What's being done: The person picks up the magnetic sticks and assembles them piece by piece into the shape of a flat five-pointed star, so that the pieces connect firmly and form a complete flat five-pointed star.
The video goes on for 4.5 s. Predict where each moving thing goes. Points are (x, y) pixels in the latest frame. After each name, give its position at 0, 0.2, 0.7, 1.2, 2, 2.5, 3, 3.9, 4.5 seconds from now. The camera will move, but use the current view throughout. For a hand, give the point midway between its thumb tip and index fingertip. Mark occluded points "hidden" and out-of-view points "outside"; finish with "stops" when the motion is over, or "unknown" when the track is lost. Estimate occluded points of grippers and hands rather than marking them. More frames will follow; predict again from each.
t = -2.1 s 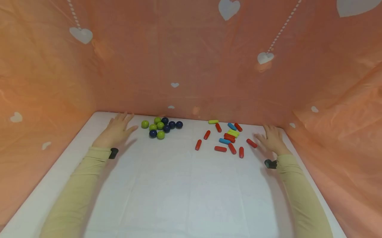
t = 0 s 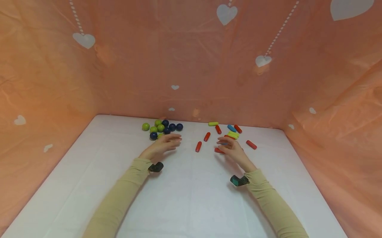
red magnetic stick: (198, 147) (198, 147) (198, 147) (198, 147) (198, 146) (198, 147) (197, 148) (198, 149) (192, 154)
left hand: (177, 140) (181, 140) (190, 141) (193, 141) (195, 141) (192, 141) (190, 146) (193, 149) (185, 155)
right hand: (216, 143) (214, 144) (205, 147) (199, 148) (197, 148) (199, 148) (200, 148) (198, 149) (191, 155)

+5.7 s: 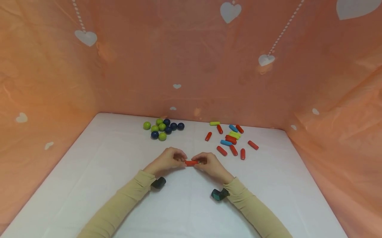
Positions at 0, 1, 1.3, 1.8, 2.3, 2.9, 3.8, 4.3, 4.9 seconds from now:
green magnetic ball: (162, 136) (162, 136) (162, 136) (164, 136) (169, 140) (170, 143) (181, 155) stops
left hand: (184, 163) (157, 134) (158, 135) (164, 136) (167, 138) (170, 143) (181, 156) (181, 154) (180, 152)
right hand: (190, 163) (191, 164) (190, 164) (191, 164) (190, 164) (191, 163) (191, 161) (191, 161) (200, 157)

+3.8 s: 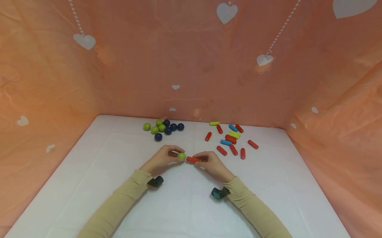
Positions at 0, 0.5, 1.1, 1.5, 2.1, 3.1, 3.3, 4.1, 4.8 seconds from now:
red magnetic stick: (222, 151) (222, 151) (222, 151) (222, 151) (221, 150) (212, 151) (206, 152) (195, 155) (195, 154)
right hand: (191, 161) (191, 161) (200, 158) (216, 148) (218, 150) (208, 151) (201, 153) (191, 156) (193, 152)

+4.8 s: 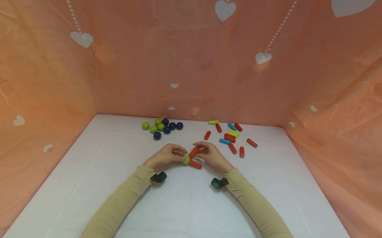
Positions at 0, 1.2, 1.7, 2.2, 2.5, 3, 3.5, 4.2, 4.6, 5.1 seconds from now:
red magnetic stick: (195, 165) (196, 159) (196, 156) (194, 153) stops
green magnetic ball: (186, 159) (187, 164) (190, 166) (192, 164) (196, 164) stops
red magnetic stick: (194, 153) (187, 153) (185, 155) (185, 157) (187, 159) (186, 161) stops
dark blue magnetic ball: (157, 136) (157, 136) (157, 136) (157, 136) (157, 136) (157, 136) (157, 136) (157, 136) (159, 138) (174, 142)
left hand: (184, 157) (185, 158) (184, 155) (183, 157) (184, 159) (178, 158) (160, 139) (159, 133) (160, 137) (174, 142)

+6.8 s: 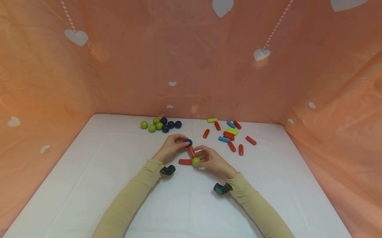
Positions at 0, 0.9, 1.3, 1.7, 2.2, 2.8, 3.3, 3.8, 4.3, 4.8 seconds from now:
red magnetic stick: (185, 162) (186, 160) (186, 159) (187, 156) stops
left hand: (186, 142) (181, 147) (181, 156) (181, 152) (181, 151) (179, 149) (160, 135) (162, 128) (166, 128) (172, 132)

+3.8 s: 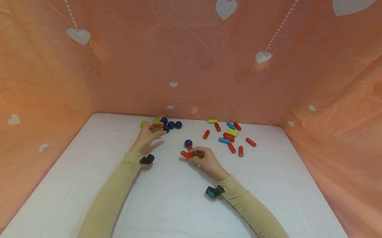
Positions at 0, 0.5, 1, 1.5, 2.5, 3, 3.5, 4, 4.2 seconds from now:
red magnetic stick: (190, 149) (190, 148) (190, 148) (190, 149) (191, 149) (191, 149) (191, 151) (188, 157) (188, 160)
green magnetic ball: (195, 160) (195, 160) (195, 160) (195, 161) (195, 161) (195, 161) (193, 161) (181, 166) (179, 166)
red magnetic stick: (186, 155) (186, 155) (187, 155) (186, 155) (186, 156) (186, 155) (184, 154) (178, 155) (179, 156)
dark blue magnetic ball: (188, 143) (188, 144) (188, 143) (188, 143) (188, 144) (189, 143) (188, 142) (193, 149) (195, 153)
dark blue magnetic ball: (166, 129) (167, 128) (172, 131) (174, 138) (176, 151) (176, 150) (175, 149) (174, 145) (177, 145)
left hand: (162, 128) (167, 128) (172, 132) (174, 137) (174, 149) (175, 151) (173, 149) stops
right hand: (186, 157) (186, 157) (187, 157) (186, 157) (186, 157) (187, 151) (185, 141) (190, 150) (192, 154)

